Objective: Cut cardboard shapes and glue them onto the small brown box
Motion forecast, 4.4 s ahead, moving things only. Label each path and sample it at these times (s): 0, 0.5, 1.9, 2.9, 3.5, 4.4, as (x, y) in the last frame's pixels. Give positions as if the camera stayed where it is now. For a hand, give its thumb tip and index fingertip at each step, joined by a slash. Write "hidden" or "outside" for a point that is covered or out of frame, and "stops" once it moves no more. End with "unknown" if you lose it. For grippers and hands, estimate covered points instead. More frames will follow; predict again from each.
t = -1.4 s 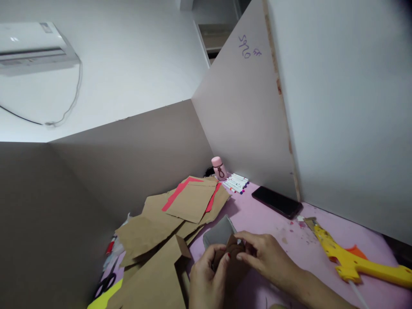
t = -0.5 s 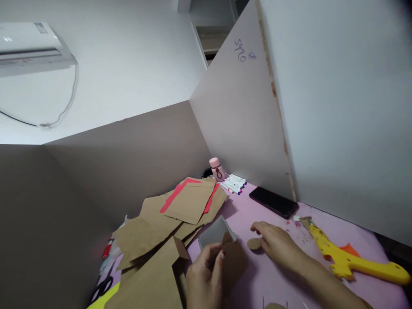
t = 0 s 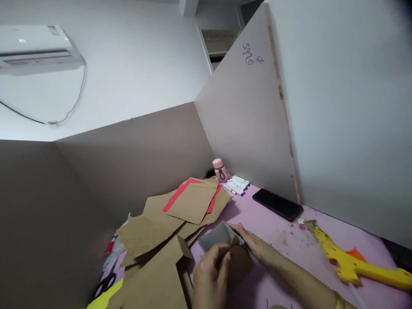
small brown box with white interior: (227, 250) (227, 249) (226, 250) (227, 252) (227, 252) (231, 259)
left hand: (228, 254)/(233, 252) (229, 256)/(232, 248) (227, 257)/(235, 251) (223, 261)/(230, 250) (222, 263)/(230, 251) (230, 280)/(242, 273)
right hand: (238, 223)/(224, 225) (232, 253)/(233, 254) (232, 243)/(225, 232) (232, 255)/(230, 255) (232, 247)/(232, 252) (250, 266)/(242, 271)

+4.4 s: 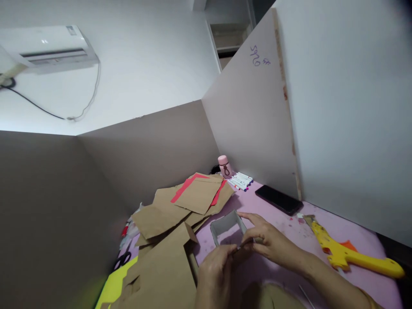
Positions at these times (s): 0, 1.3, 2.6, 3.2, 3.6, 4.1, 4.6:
small brown box with white interior: (232, 242) (252, 278) (234, 246) (234, 246) (234, 246) (232, 249) (247, 246)
irregular rounded cardboard cutout: (249, 283) (249, 283) (274, 281) (286, 252) (292, 269) stops
large oval cardboard cutout: (270, 297) (270, 297) (270, 297) (270, 297) (300, 305) outside outside
large slotted cardboard sheet: (162, 273) (162, 273) (162, 273) (162, 273) (162, 273) (163, 283) (164, 295)
left hand: (231, 256)/(241, 251) (233, 287)/(245, 270) (255, 308)/(258, 292) outside/(254, 278) (296, 301)/(287, 256) unknown
right hand: (248, 247)/(241, 250) (259, 270)/(254, 277) (272, 291)/(280, 298) (295, 255)/(283, 239) (296, 242)/(286, 236) (253, 260)/(243, 252) (268, 250)/(268, 252)

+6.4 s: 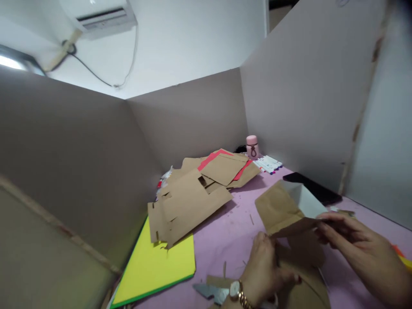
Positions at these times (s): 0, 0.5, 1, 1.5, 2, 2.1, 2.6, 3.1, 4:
small brown box with white interior: (290, 210) (276, 209) (255, 216) (255, 214) (244, 224) (242, 220) (242, 222) (240, 224) (238, 220)
large oval cardboard cutout: (301, 283) (180, 256) (176, 252) (172, 248) stops
left hand: (302, 283)/(286, 237) (177, 237)/(173, 236) unknown
right hand: (318, 227)/(316, 222) (303, 225)/(301, 220) (273, 222)/(270, 222) (272, 225)/(268, 223) (270, 250)/(261, 242) (268, 246)/(261, 237) (264, 229)/(256, 203) (268, 235)/(252, 203) (266, 236)/(249, 205)

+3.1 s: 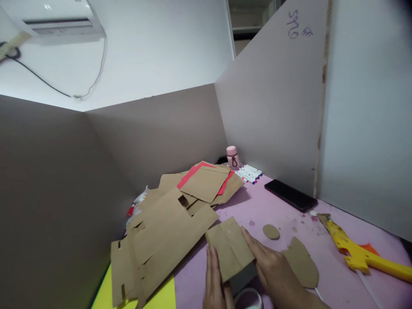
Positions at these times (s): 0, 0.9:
left hand: (217, 278)/(211, 250) (211, 279)/(200, 241)

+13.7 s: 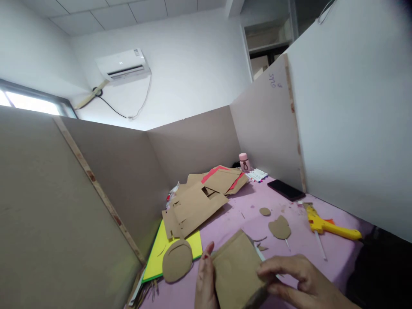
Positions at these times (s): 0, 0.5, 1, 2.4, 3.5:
small brown box with white interior: (238, 275) (244, 261) (249, 249) (231, 212) (235, 211)
right hand: (270, 288)/(258, 279) (280, 240)/(269, 228) (267, 227)/(250, 211) (237, 214)/(230, 215) (243, 196)/(240, 192)

